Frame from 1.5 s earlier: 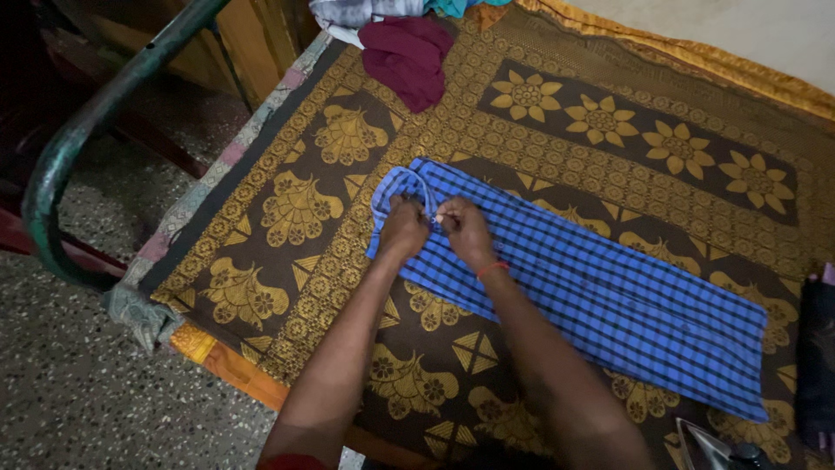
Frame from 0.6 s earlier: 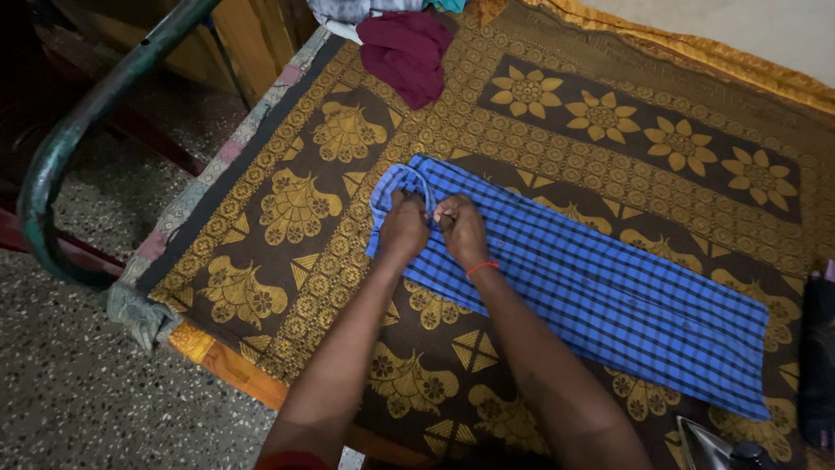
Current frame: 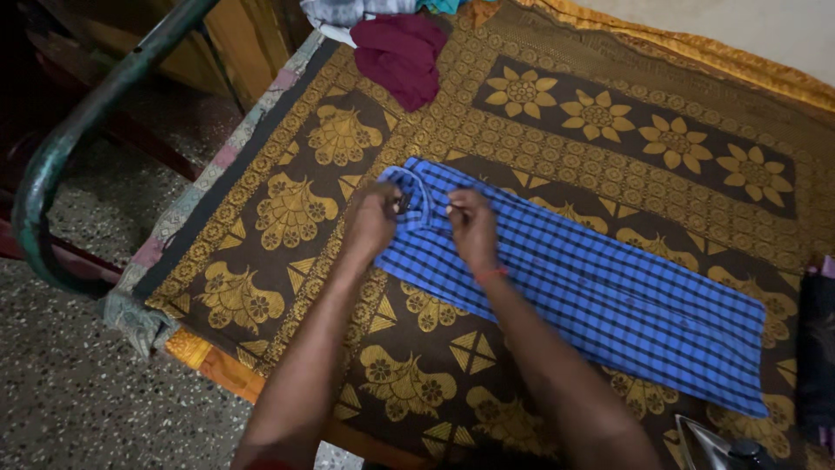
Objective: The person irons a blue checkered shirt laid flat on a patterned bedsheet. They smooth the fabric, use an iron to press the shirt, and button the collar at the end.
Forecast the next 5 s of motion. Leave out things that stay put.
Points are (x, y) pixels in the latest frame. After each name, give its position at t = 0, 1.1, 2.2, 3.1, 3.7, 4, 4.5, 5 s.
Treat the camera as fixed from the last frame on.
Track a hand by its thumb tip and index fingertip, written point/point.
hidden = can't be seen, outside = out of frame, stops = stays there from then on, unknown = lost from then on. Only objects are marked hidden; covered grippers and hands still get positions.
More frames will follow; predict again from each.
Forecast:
left hand: (384, 213)/(401, 202) (409, 216)/(417, 217) (388, 224)/(385, 221) (398, 168)/(391, 160) (412, 205)/(419, 177) (407, 208)/(410, 177) (385, 233)/(390, 176) (393, 219)/(415, 184)
right hand: (452, 209)/(450, 199) (427, 225)/(429, 212) (409, 218)/(416, 207) (410, 225)/(419, 184) (412, 225)/(416, 205) (413, 231)/(417, 186) (407, 235)/(420, 176) (404, 226)/(415, 185)

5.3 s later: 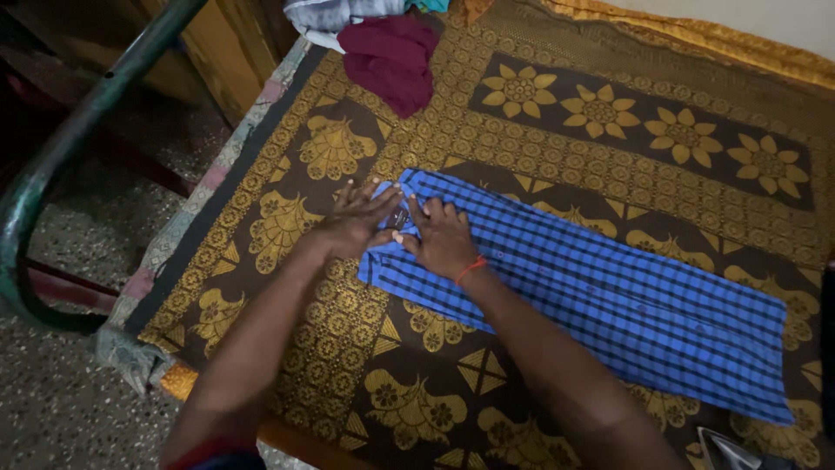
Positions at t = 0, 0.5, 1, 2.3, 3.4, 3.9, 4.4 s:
blue checkered shirt: (579, 291) (582, 294) (578, 295) (580, 291) (556, 289) stops
left hand: (394, 238)/(402, 195) (392, 254)/(395, 183) (448, 259)/(436, 203) (469, 200)/(480, 188) (552, 243)/(550, 194) (564, 265)/(552, 217) (455, 318)/(466, 290)
right hand: (399, 241)/(411, 198) (402, 247)/(417, 196) (546, 267)/(551, 234) (782, 345)/(799, 295) (699, 317)/(722, 269) (679, 337)/(706, 282) (690, 404)/(684, 325)

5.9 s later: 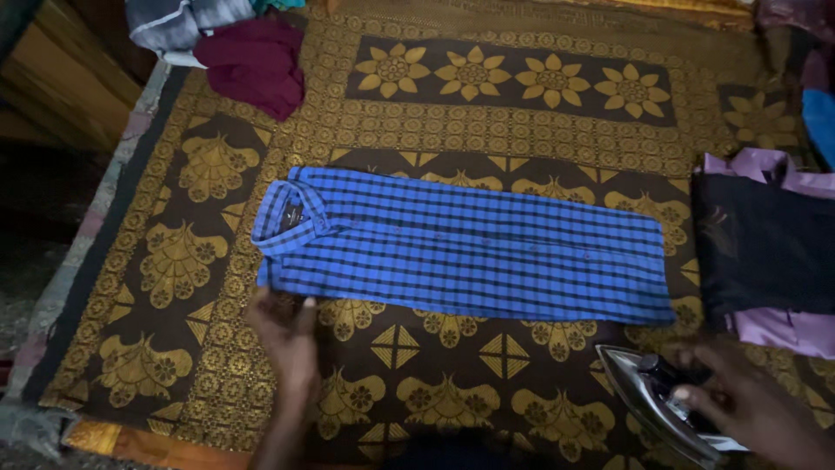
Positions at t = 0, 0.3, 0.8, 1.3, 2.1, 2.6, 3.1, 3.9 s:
steel iron with black handle: (668, 402) (670, 417) (672, 414) (690, 422) (412, 295) (331, 290) (329, 286) (370, 287)
left hand: (308, 302)/(267, 280) (329, 288)/(300, 269) (383, 309)/(356, 276) (569, 370)/(573, 303) (369, 340)/(340, 298) (265, 286)/(236, 264) (262, 294)/(242, 253) (264, 273)/(254, 249)
right hand: (677, 384)/(684, 350) (672, 412)/(680, 369) (672, 417)/(674, 374) (692, 423)/(674, 388) (420, 280)/(433, 263) (338, 278)/(348, 258) (322, 275)/(322, 244) (351, 279)/(356, 252)

